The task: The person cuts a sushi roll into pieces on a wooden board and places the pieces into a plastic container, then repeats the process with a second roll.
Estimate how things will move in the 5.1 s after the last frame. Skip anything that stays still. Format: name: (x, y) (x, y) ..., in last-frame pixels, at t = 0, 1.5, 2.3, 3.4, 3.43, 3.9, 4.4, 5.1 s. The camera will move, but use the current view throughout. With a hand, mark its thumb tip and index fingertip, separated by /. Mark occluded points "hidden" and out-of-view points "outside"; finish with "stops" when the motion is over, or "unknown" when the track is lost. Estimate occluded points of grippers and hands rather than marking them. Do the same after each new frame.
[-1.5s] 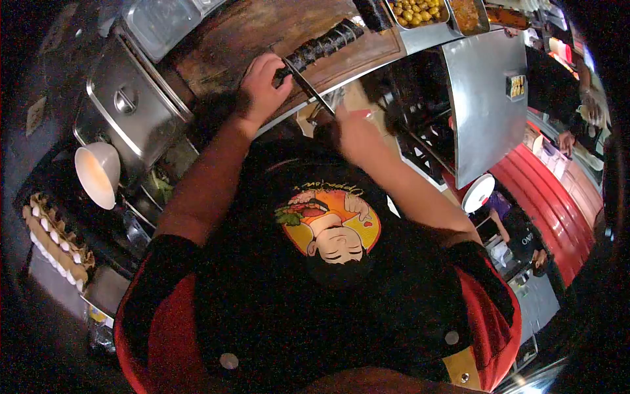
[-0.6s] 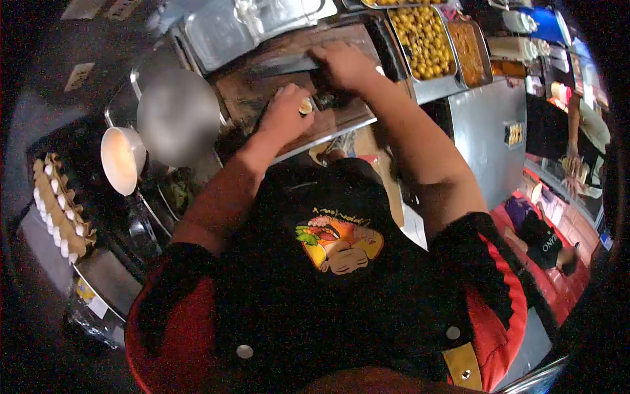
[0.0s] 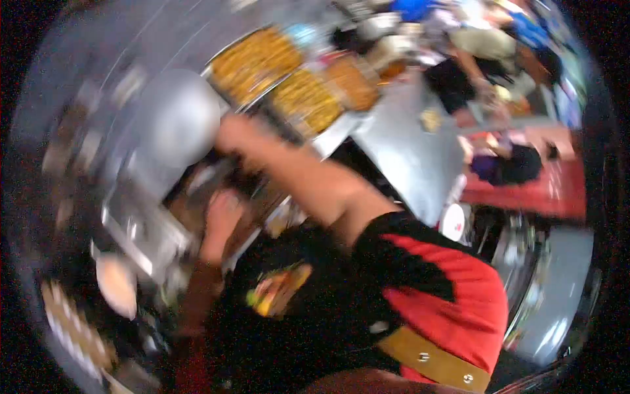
clear plastic container: hidden (392, 172) (367, 178) (346, 182) (347, 182) (343, 182) (330, 183) (334, 171)
sushi piece: hidden (404, 204) (370, 200) (350, 205) (350, 205) (349, 206) (338, 207) (338, 205)
sushi piece: hidden hidden (252, 197) (245, 204) (245, 204) (245, 197) (264, 188) (355, 192)
left hand: (242, 202)/(236, 191) (402, 213)/(410, 197) (257, 199)/(243, 186) (253, 205)/(248, 199) (253, 206)/(248, 198) (250, 198)/(240, 185) (276, 193)/(265, 176) (352, 197)/(349, 180)
right hand: (217, 135)/(225, 132) (416, 176)/(410, 181) (394, 177)/(388, 177) (374, 178)/(369, 180) (374, 178)/(369, 180) (370, 178)/(366, 178) (358, 179)/(355, 180) (362, 176)/(355, 176)

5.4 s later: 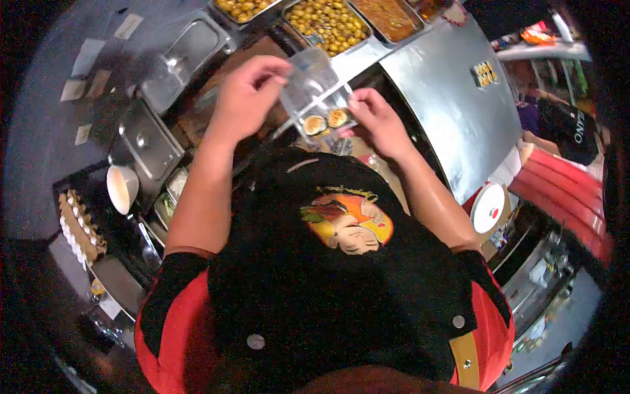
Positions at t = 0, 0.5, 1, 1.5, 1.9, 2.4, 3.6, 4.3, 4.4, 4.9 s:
clear plastic container: (317, 97) (335, 99) (326, 95) (311, 96) (310, 99) (316, 96) (310, 99) (322, 98) (325, 95) (336, 92)
sushi piece: (314, 125) (334, 126) (327, 123) (314, 126) (309, 128) (314, 125) (311, 131) (326, 127) (327, 124) (335, 121)
sushi piece: (337, 118) (355, 120) (347, 115) (334, 116) (330, 118) (336, 117) (331, 120) (349, 114) (350, 111) (359, 110)
sushi piece: (255, 103) (254, 104) (246, 109) (270, 98) (298, 108) (306, 108) (301, 118) (317, 113) (318, 110) (328, 106)
left hand: (286, 90)/(288, 75) (263, 108)/(252, 92) (254, 111)/(247, 95) (273, 107)/(284, 82) (287, 104)/(307, 103) (298, 110)/(315, 99) (300, 127)/(314, 116) (313, 298)/(329, 275) (323, 325)/(338, 290) (251, 98)/(241, 81)
right hand: (352, 100)/(348, 100) (367, 101)/(365, 105) (360, 98)/(358, 100) (344, 96)/(344, 99) (342, 99)/(340, 99) (351, 99)/(347, 100) (345, 102)/(342, 102) (361, 100)/(357, 100) (361, 98)/(358, 97) (370, 97)/(365, 98)

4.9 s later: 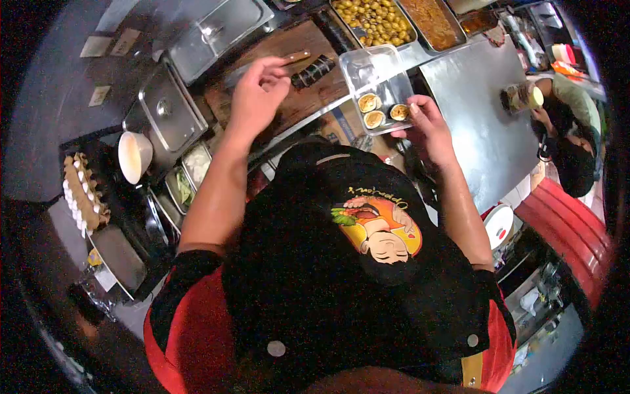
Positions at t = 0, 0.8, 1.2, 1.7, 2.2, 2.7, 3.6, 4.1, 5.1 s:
clear plastic container: (379, 91) (365, 93) (353, 89) (349, 79) (347, 75) (345, 85) (383, 97) (377, 95) (365, 95)
sushi piece: (374, 119) (361, 120) (352, 116) (345, 113) hidden hidden (378, 122) (374, 121) (365, 125)
sushi piece: (400, 112) (385, 112) (376, 107) (369, 102) (370, 107) (364, 114) (399, 118) (394, 117) (385, 119)
sushi piece: (369, 103) (356, 105) (347, 101) hidden hidden hidden (374, 105) (369, 105) (359, 109)
sushi piece: (298, 81) (287, 86) (280, 74) (357, 85) (358, 94) (356, 103) (395, 100) (389, 98) (380, 100)
left hand: (292, 81)/(283, 62) (292, 91)/(285, 73) (290, 81)/(286, 63) (352, 95)/(368, 78) (365, 107)/(373, 88) (356, 115)/(372, 94) (310, 84)/(301, 67) (313, 83)/(304, 63) (306, 88)/(314, 64)
right hand: (413, 102)/(406, 102) (396, 100)/(392, 101) (386, 96)/(383, 95) (382, 91)/(378, 90) (381, 91)/(377, 90) (380, 96)/(376, 96) (417, 106)/(413, 104) (411, 105)/(407, 103) (403, 106)/(399, 104)

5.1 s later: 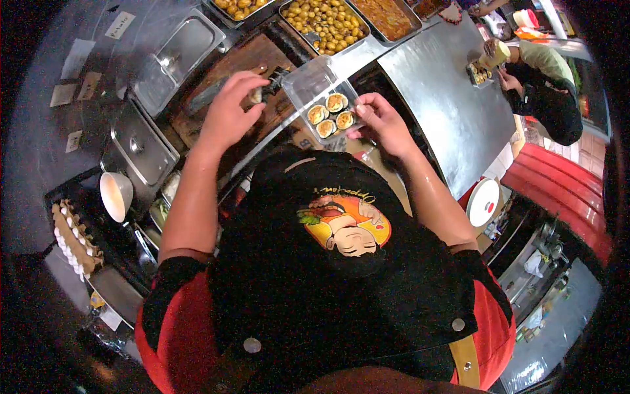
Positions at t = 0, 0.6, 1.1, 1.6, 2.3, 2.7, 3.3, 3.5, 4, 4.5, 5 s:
clear plastic container: (321, 100) (317, 102) (324, 106) (343, 108) (325, 105) (326, 103) (335, 110) (348, 110) (348, 107) (344, 104) (340, 105)
sushi piece: (326, 129) (318, 129) (328, 134) (344, 133) (329, 131) (324, 129) (338, 135) (348, 134) (348, 132) (345, 129) (342, 130)
sushi piece: (345, 120) (339, 120) (347, 125) (363, 126) (348, 122) (342, 120) (356, 127) (366, 129) (367, 126) (364, 124) (361, 123)
sushi piece: (317, 115) (309, 116) (321, 121) (338, 120) (322, 118) (317, 116) (331, 121) (341, 121) (341, 118) (339, 116) (335, 116)
sushi piece: (336, 102) (327, 102) (340, 106) (357, 109) (339, 105) (334, 101) (351, 111) (361, 113) (361, 110) (359, 107) (355, 106)
sushi piece: (256, 95) (300, 99) (311, 104) (331, 105) (312, 103) (316, 104) (322, 106) (334, 106) (334, 103) (332, 101) (326, 101)
sushi piece: (271, 86) (271, 86) (271, 86) (265, 87) (277, 78) (321, 87) (340, 95) (352, 97) (352, 95) (350, 92) (344, 92)
sushi piece: (277, 79) (277, 79) (277, 79) (277, 79) (277, 79) (277, 79) (277, 79) (273, 80) (272, 81) (261, 89) (257, 83)
left hand: (261, 104)/(265, 80) (285, 96)/(312, 90) (253, 76)/(256, 55) (270, 95)/(257, 81) (283, 87)/(285, 61) (315, 90)/(332, 72) (264, 66)/(261, 56) (279, 84)/(264, 68) (273, 89)/(259, 77) (269, 94)/(258, 79) (267, 89)/(264, 69)
right hand: (359, 104)/(356, 103) (354, 104)/(349, 100) (363, 109)/(357, 108) (379, 112)/(375, 112) (362, 107)/(359, 106) (359, 105)/(355, 103) (371, 114)/(367, 111) (381, 116)/(376, 113) (382, 113)/(378, 111) (380, 111)/(376, 109) (376, 109)/(372, 108)

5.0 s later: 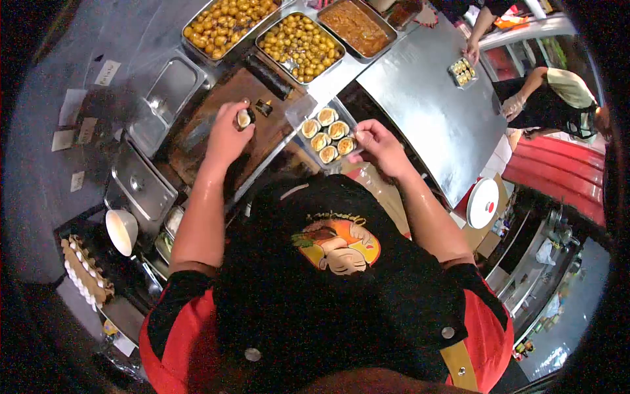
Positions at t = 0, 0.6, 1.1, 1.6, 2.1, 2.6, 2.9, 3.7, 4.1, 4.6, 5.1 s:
clear plastic container: (323, 131) (323, 131) (334, 132) (366, 128) (376, 132) (369, 133) (364, 134) (362, 135) (359, 133) (362, 132) (374, 135)
sushi piece: (328, 155) (324, 155) (338, 159) (371, 153) (382, 158) (375, 158) (371, 159) (368, 159) (364, 157) (364, 156) (373, 157)
sushi piece: (345, 146) (344, 149) (360, 150) (391, 146) (399, 150) (391, 149) (388, 150) (385, 149) (381, 148) (383, 146) (391, 149)
sushi piece: (320, 142) (317, 143) (331, 146) (365, 141) (376, 146) (368, 146) (364, 147) (361, 147) (358, 145) (358, 143) (367, 145)
sushi piece: (338, 130) (336, 130) (351, 133) (384, 130) (391, 136) (384, 135) (379, 136) (377, 136) (373, 134) (375, 131) (384, 134)
sushi piece: (310, 128) (309, 129) (319, 131) (355, 126) (366, 132) (358, 133) (353, 135) (351, 134) (348, 133) (348, 131) (360, 135)
sushi piece: (327, 117) (322, 115) (336, 118) (372, 115) (380, 122) (372, 122) (368, 122) (366, 122) (363, 120) (365, 118) (377, 121)
sushi piece: (243, 118) (277, 117) (316, 116) (347, 110) (358, 118) (349, 120) (345, 121) (342, 121) (339, 119) hidden hidden
sushi piece: (263, 107) (263, 107) (263, 107) (263, 107) (261, 109) (262, 110) (262, 109) (261, 112) (258, 104) (332, 106) (338, 105)
left hand: (253, 123)/(249, 103) (295, 109)/(299, 107) (310, 121)/(327, 107) (263, 108)/(259, 96) (268, 115)/(254, 101) (267, 114)/(260, 99) (269, 114)/(263, 94) (250, 114)/(272, 103) (265, 112)/(266, 92) (347, 115)/(359, 94) (363, 114)/(371, 99)
right hand: (358, 130)/(355, 130) (356, 131)/(354, 128) (370, 131)/(365, 129) (400, 132)/(393, 128) (407, 137)/(402, 135) (401, 135)/(396, 133) (397, 136)/(392, 134) (394, 134)/(389, 134) (390, 132)/(385, 133) (390, 132)/(386, 131) (398, 135)/(393, 133)

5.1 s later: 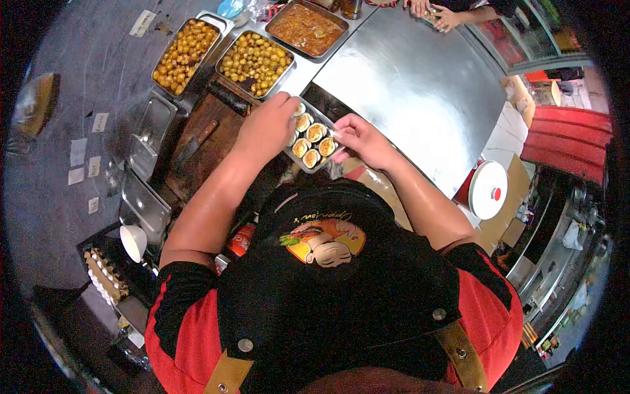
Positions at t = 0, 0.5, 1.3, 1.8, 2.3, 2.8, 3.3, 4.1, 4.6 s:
knife with wooden handle: (196, 145) (196, 145) hidden hidden (193, 145) (225, 120) (238, 136) (231, 140) (218, 130)
clear plastic container: (308, 136) (318, 136) (392, 60) stops
sushi piece: (311, 159) (322, 161) (384, 72) stops
sushi piece: (327, 147) (340, 147) (394, 74) stops
sushi piece: (301, 148) (313, 149) (386, 63) stops
sushi piece: (316, 133) (329, 134) (397, 65) stops
sushi piece: (292, 139) (300, 138) (388, 54) stops
sushi piece: (304, 122) (315, 122) (399, 56) stops
sushi piece: (297, 109) (302, 108) (402, 49) stops
whole seaweed-wrapped sushi roll: (229, 98) (229, 98) (228, 98) (229, 117) (207, 169) (212, 158) (217, 147) stops
left hand: (292, 118)/(297, 101) (295, 112)/(302, 101) (220, 99)/(228, 85) (226, 125)/(228, 108) (206, 173)/(201, 160) (210, 164)/(205, 150) (222, 146)/(216, 134) stops
right hand: (335, 131)/(334, 130) (347, 131)/(344, 130) (429, 89)/(428, 88) (370, 134)/(369, 133) (206, 131)/(199, 124) (242, 125)/(245, 105) (245, 155)/(251, 145) (241, 162)/(246, 153) (227, 146)/(232, 140)

